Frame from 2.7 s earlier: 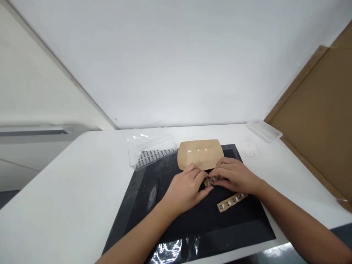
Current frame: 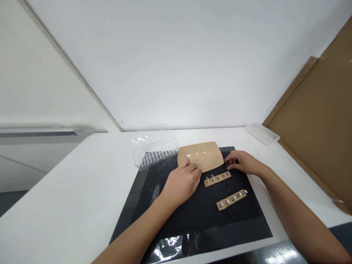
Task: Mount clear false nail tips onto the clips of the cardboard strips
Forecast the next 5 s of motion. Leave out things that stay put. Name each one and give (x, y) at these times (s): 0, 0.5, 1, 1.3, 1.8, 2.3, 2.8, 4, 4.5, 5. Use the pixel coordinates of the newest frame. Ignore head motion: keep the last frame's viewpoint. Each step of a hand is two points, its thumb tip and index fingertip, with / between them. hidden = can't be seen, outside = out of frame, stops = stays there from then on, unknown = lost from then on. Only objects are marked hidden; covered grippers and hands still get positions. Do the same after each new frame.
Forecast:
black nail file: (156, 191) (156, 191) (156, 191) (160, 197) (195, 147) (198, 152) (194, 149) (195, 151) stops
clear false nail tip: (225, 163) (226, 158) (227, 162) (226, 161) (226, 159) (209, 152) (198, 146) (200, 143) (199, 151) (197, 153)
right hand: (227, 168)/(225, 163) (228, 159)/(226, 161) (229, 160)/(230, 162) (229, 160)/(230, 161) (230, 157)/(230, 159) (214, 151)/(215, 156) (201, 146)/(205, 154) (203, 143)/(207, 150) (201, 147)/(206, 152) (201, 147)/(205, 152)

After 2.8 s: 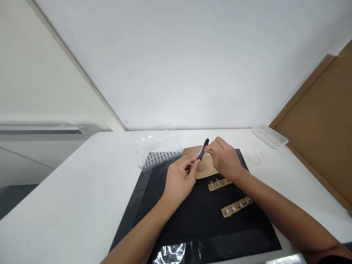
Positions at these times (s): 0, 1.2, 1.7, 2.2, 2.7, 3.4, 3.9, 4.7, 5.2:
clear false nail tip: (204, 149) (206, 145) (205, 154) (203, 156) (202, 157) (204, 145) (204, 145) (204, 152) (204, 153)
left hand: (201, 161)/(204, 158) (201, 162)/(206, 164) (201, 162)/(206, 166) (202, 162)/(206, 163) (201, 161)/(205, 161) (200, 160)/(202, 172) stops

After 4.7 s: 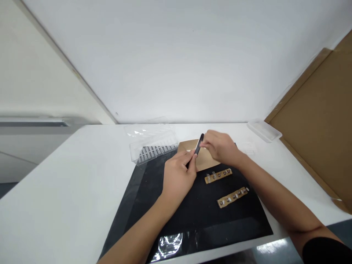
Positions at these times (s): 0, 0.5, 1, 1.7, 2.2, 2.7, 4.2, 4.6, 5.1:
black nail file: (197, 148) (197, 148) (198, 150) (197, 148) (194, 144) (158, 184) (160, 179) stops
clear false nail tip: (199, 145) (199, 146) (199, 150) (199, 145) (206, 148) (219, 160) (221, 170) (221, 172) (216, 171)
left hand: (195, 155)/(200, 163) (196, 154)/(198, 165) (195, 155)/(198, 167) (196, 155)/(198, 167) (192, 152)/(196, 154) (155, 191)/(160, 187) (219, 174)/(219, 171) (221, 175)/(219, 177) (214, 174)/(214, 172)
right hand: (202, 142)/(207, 147) (202, 143)/(207, 148) (202, 143)/(207, 148) (202, 144)/(207, 149) (208, 148)/(216, 153) (222, 161)/(229, 163) (221, 176)/(230, 186) (219, 186)/(221, 173) (219, 180)/(227, 171)

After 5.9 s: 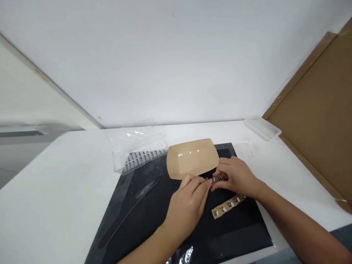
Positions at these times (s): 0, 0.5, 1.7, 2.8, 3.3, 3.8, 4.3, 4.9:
left hand: (208, 187)/(213, 183) (214, 189)/(219, 180) (210, 188)/(214, 179) (200, 186)/(208, 171) (200, 187)/(203, 179) (201, 191)/(207, 189) (200, 199)/(204, 211) (204, 204)/(200, 218)
right hand: (210, 190)/(217, 177) (213, 185)/(216, 178) (214, 189)/(219, 173) (247, 146)/(243, 142) (248, 146)/(245, 141) (246, 140)/(246, 141) (248, 147)/(243, 151) (242, 150)/(237, 153)

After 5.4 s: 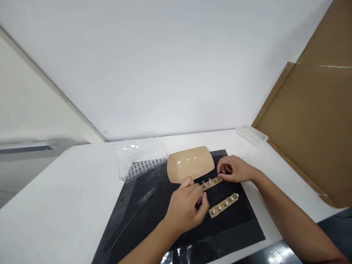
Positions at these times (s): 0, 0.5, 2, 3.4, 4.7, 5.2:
left hand: (204, 193)/(199, 207) (204, 194)/(201, 207) (203, 196)/(202, 199) (203, 195)/(202, 199) (189, 186)/(198, 176) (189, 192)/(198, 194)
right hand: (221, 177)/(220, 174) (217, 178)/(219, 180) (220, 182)/(216, 180) (217, 182)/(218, 177) (220, 187)/(216, 180) (225, 154)/(224, 157)

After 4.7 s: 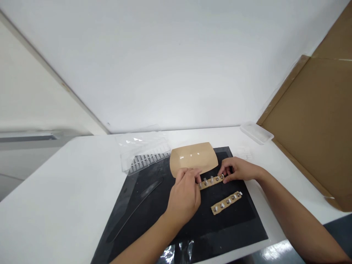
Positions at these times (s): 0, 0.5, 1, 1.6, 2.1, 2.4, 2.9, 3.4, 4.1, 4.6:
brown paper tray: (194, 160) (194, 160) (194, 160) (194, 159) (194, 160) (194, 160) (194, 160) (194, 160) (212, 137) (223, 128)
left hand: (192, 182)/(202, 173) (192, 189)/(201, 191) (185, 175)/(187, 167) (192, 176)/(193, 171) (163, 163)/(165, 155) (149, 160)/(148, 160) (157, 155)/(153, 158) (157, 155)/(154, 159) (161, 156)/(159, 158) (161, 157)/(159, 158)
right hand: (223, 184)/(219, 177) (229, 151)/(228, 154) (243, 139)/(241, 135) (245, 143)/(241, 140) (239, 147)/(236, 141) (239, 149)/(236, 142) (238, 148)/(235, 143) (220, 164)/(212, 162) (233, 145)/(229, 145) (238, 140)/(238, 138)

